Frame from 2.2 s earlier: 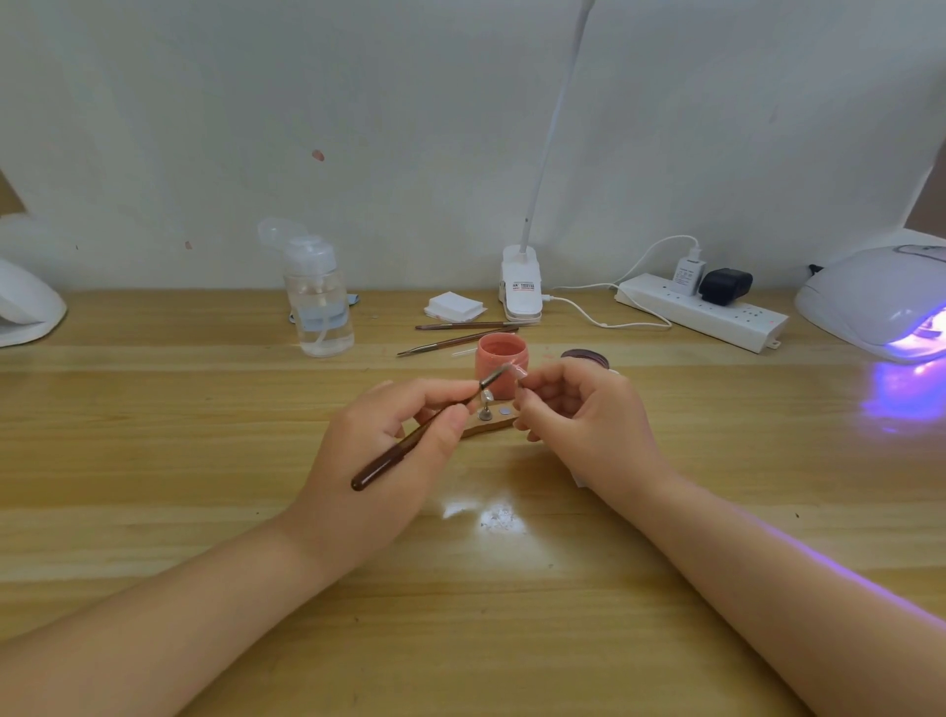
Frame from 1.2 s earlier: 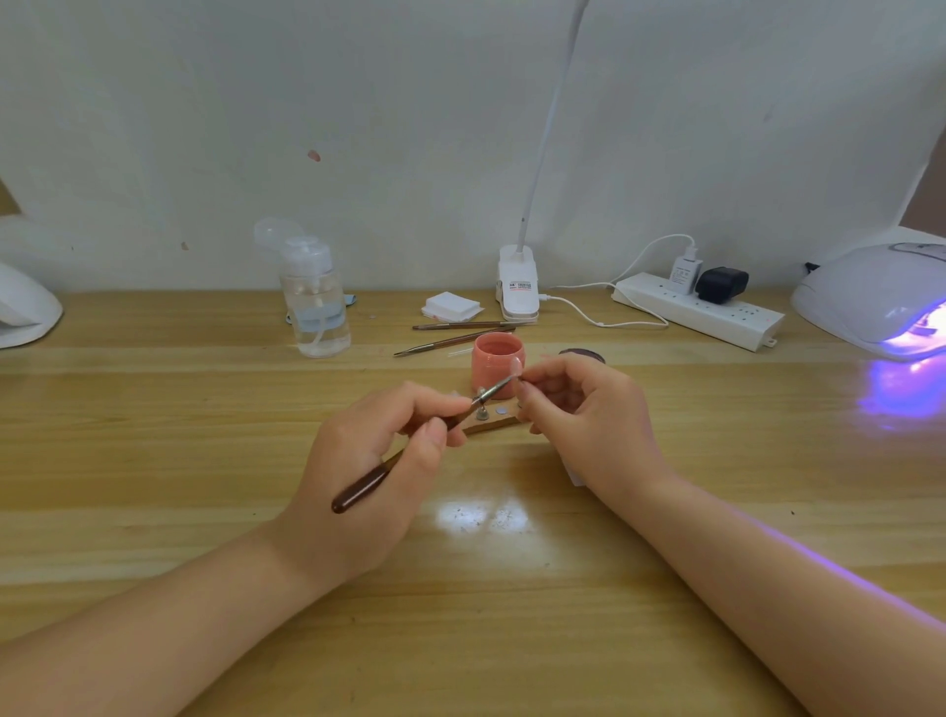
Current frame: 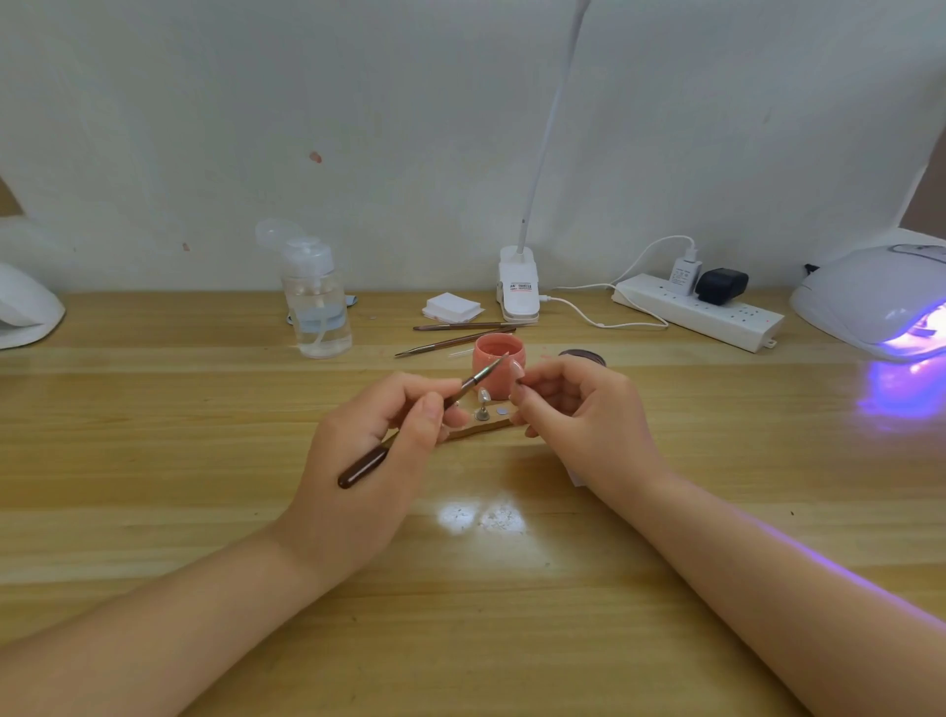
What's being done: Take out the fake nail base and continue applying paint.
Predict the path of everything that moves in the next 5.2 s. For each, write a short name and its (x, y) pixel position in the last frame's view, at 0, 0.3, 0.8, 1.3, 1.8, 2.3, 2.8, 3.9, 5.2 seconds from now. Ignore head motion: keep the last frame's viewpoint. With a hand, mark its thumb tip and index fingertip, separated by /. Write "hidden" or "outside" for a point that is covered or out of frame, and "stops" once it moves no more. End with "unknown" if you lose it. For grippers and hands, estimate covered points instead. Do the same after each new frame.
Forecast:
brown-handled nail brush: (423, 421) (422, 421) (422, 449) (431, 428) (414, 310) (487, 293) (464, 289) (376, 305) (425, 432)
left hand: (433, 399)/(467, 389) (437, 399)/(468, 388) (442, 422)/(477, 419) (450, 410)/(486, 396) (449, 309)/(456, 318) (488, 314)/(484, 330) (482, 291)/(482, 309) (388, 295)/(401, 311) (467, 408)/(482, 395)

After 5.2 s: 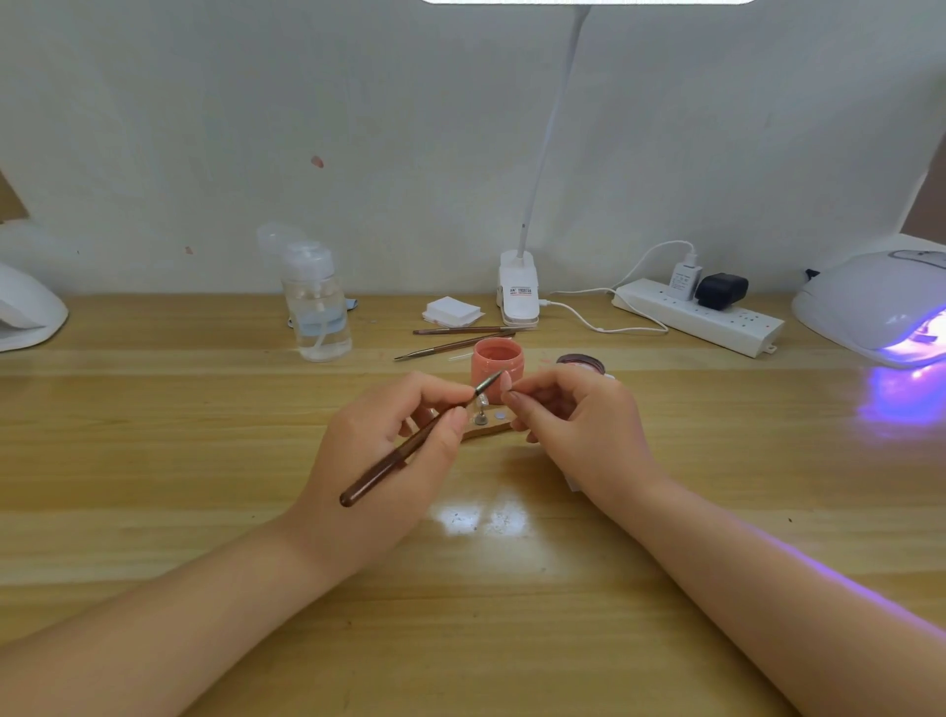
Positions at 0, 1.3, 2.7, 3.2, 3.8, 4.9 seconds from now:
brown-handled nail brush: (421, 436) (399, 441) (412, 431) (423, 428) (424, 433) (395, 398)
left hand: (464, 412)/(479, 399) (442, 413)/(459, 413) (449, 410)/(467, 396) (456, 409)/(477, 394) (457, 418)/(480, 405) (440, 381)/(449, 373)

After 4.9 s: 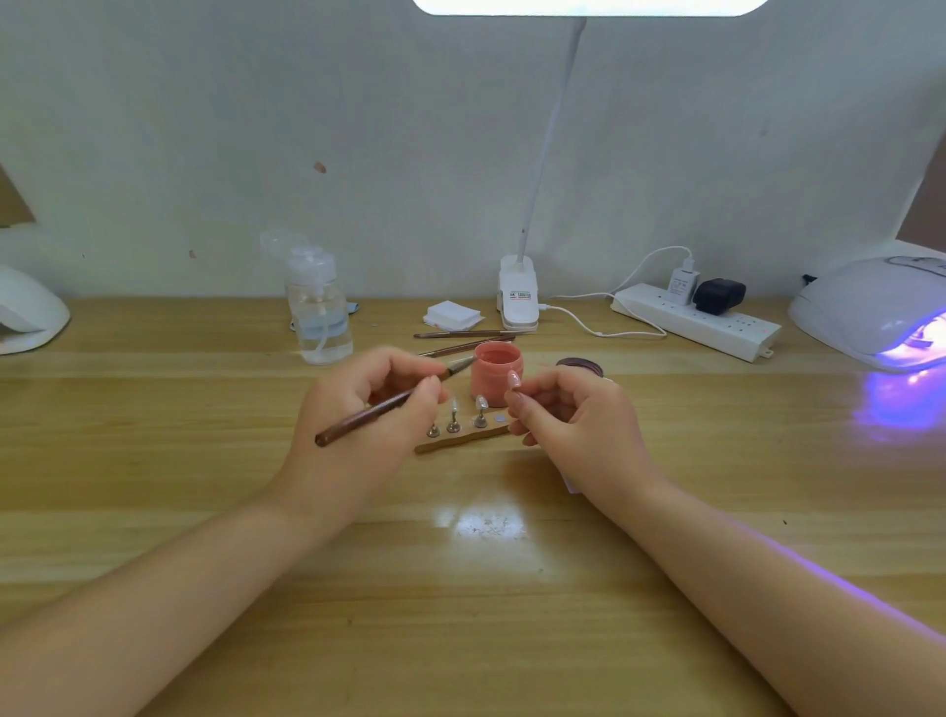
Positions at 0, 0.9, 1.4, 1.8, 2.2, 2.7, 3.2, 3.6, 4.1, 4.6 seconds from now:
brown-handled nail brush: (396, 401) (459, 286) (407, 304) (400, 319) (380, 347) (423, 445) (416, 444) (429, 435) (405, 441) (370, 405)
left hand: (440, 384)/(450, 376) (470, 295)/(473, 315) (423, 307)/(430, 315) (423, 318)/(431, 327) (422, 335)/(432, 321) (452, 430)/(476, 410) (451, 419)/(471, 409) (459, 422)/(480, 401) (443, 416)/(465, 411) (396, 377)/(416, 371)

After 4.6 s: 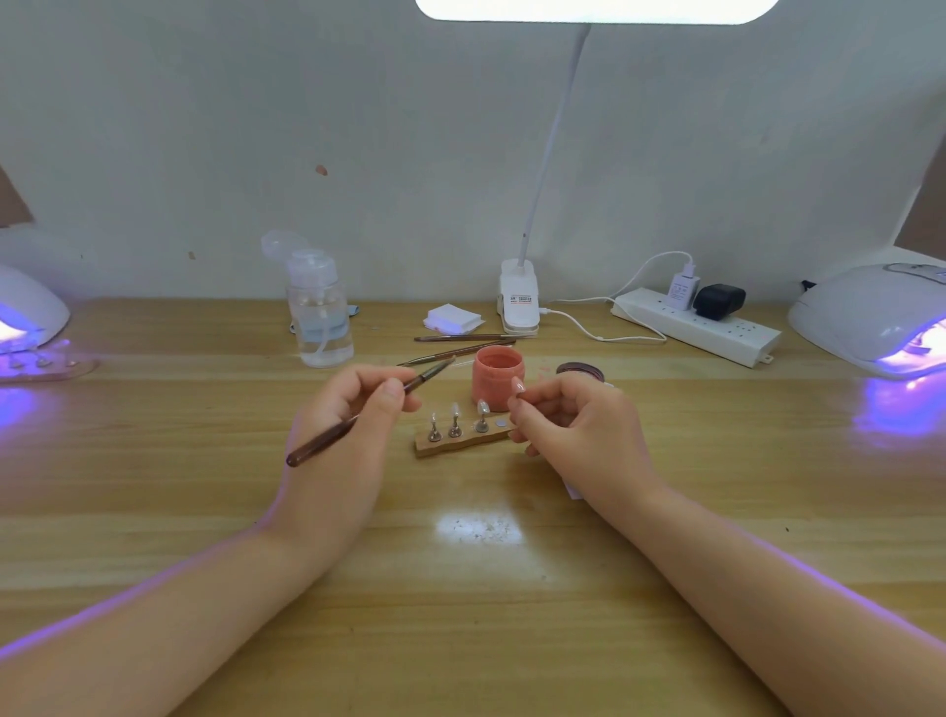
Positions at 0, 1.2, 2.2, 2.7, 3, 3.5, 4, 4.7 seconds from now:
brown-handled nail brush: (372, 409) (398, 418) (492, 300) (437, 291) (402, 303) (394, 321) (398, 420) (424, 439)
fake nail on metal stand: (482, 415) (482, 415) (500, 415) (500, 411) (501, 412) (500, 409) (502, 398) (502, 401)
left hand: (398, 382)/(418, 376) (432, 399)/(455, 391) (496, 315)/(489, 325) (448, 296)/(450, 301) (417, 305)/(417, 310) (412, 314)/(416, 320) (430, 402)/(447, 390) (446, 427)/(472, 407)
right hand: (515, 405)/(517, 408) (499, 415)/(502, 426) (503, 427)/(504, 430) (502, 424)/(502, 426) (503, 424)/(503, 426) (502, 423)/(502, 427) (506, 415)/(505, 415) (505, 409)/(504, 412)

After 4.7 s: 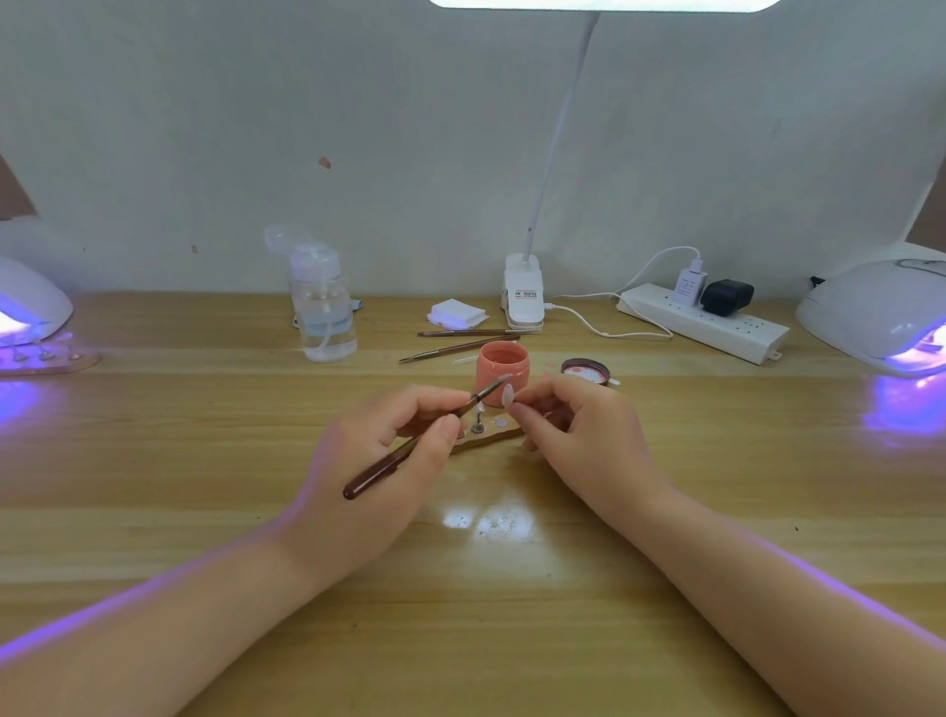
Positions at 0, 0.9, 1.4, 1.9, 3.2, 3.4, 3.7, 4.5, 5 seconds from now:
brown-handled nail brush: (429, 435) (413, 451) (420, 425) (423, 446) (460, 288) (434, 298) (411, 315) (383, 327) (410, 410)
left hand: (451, 422)/(477, 402) (448, 428)/(470, 433) (445, 409)/(466, 392) (453, 434)/(478, 420) (465, 287)/(469, 299) (437, 297)/(445, 302) (410, 313)/(422, 316) (393, 317)/(401, 323) (440, 395)/(454, 389)

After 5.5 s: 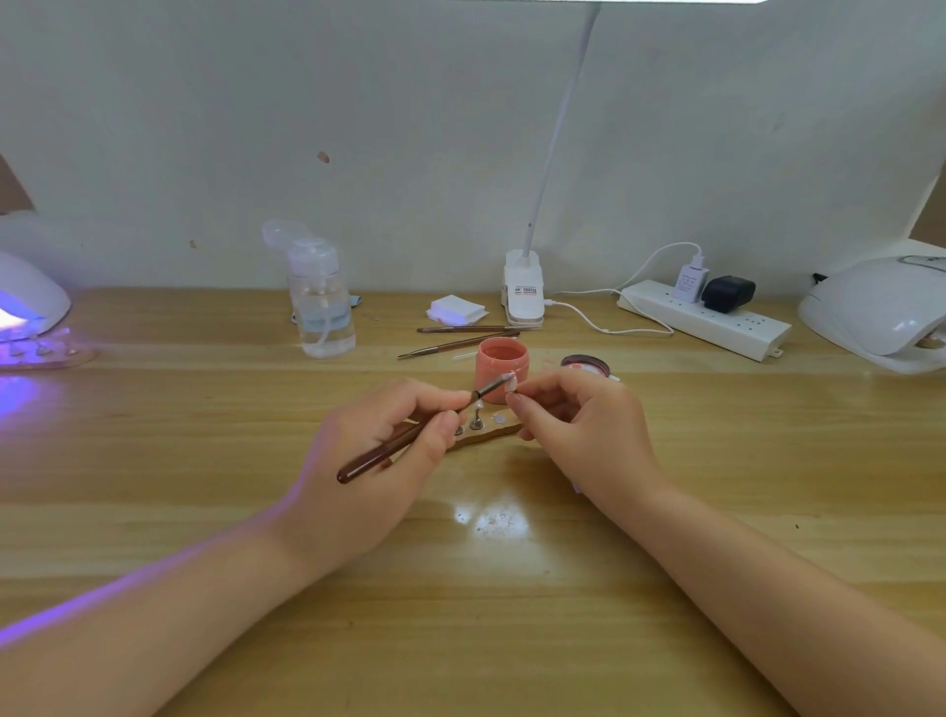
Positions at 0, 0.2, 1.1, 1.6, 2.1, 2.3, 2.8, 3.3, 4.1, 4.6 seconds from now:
brown-handled nail brush: (426, 426) (411, 433) (420, 421) (398, 407) (407, 415) (404, 430) (407, 436) (411, 413) (437, 437) (429, 436)
left hand: (451, 414)/(474, 398) (437, 414)/(459, 408) (448, 404)/(466, 398) (420, 383)/(444, 383) (432, 392)/(450, 396) (430, 402)/(455, 408) (438, 417)/(458, 413) (434, 404)/(456, 389) (463, 435)/(487, 391) (449, 427)/(474, 413)

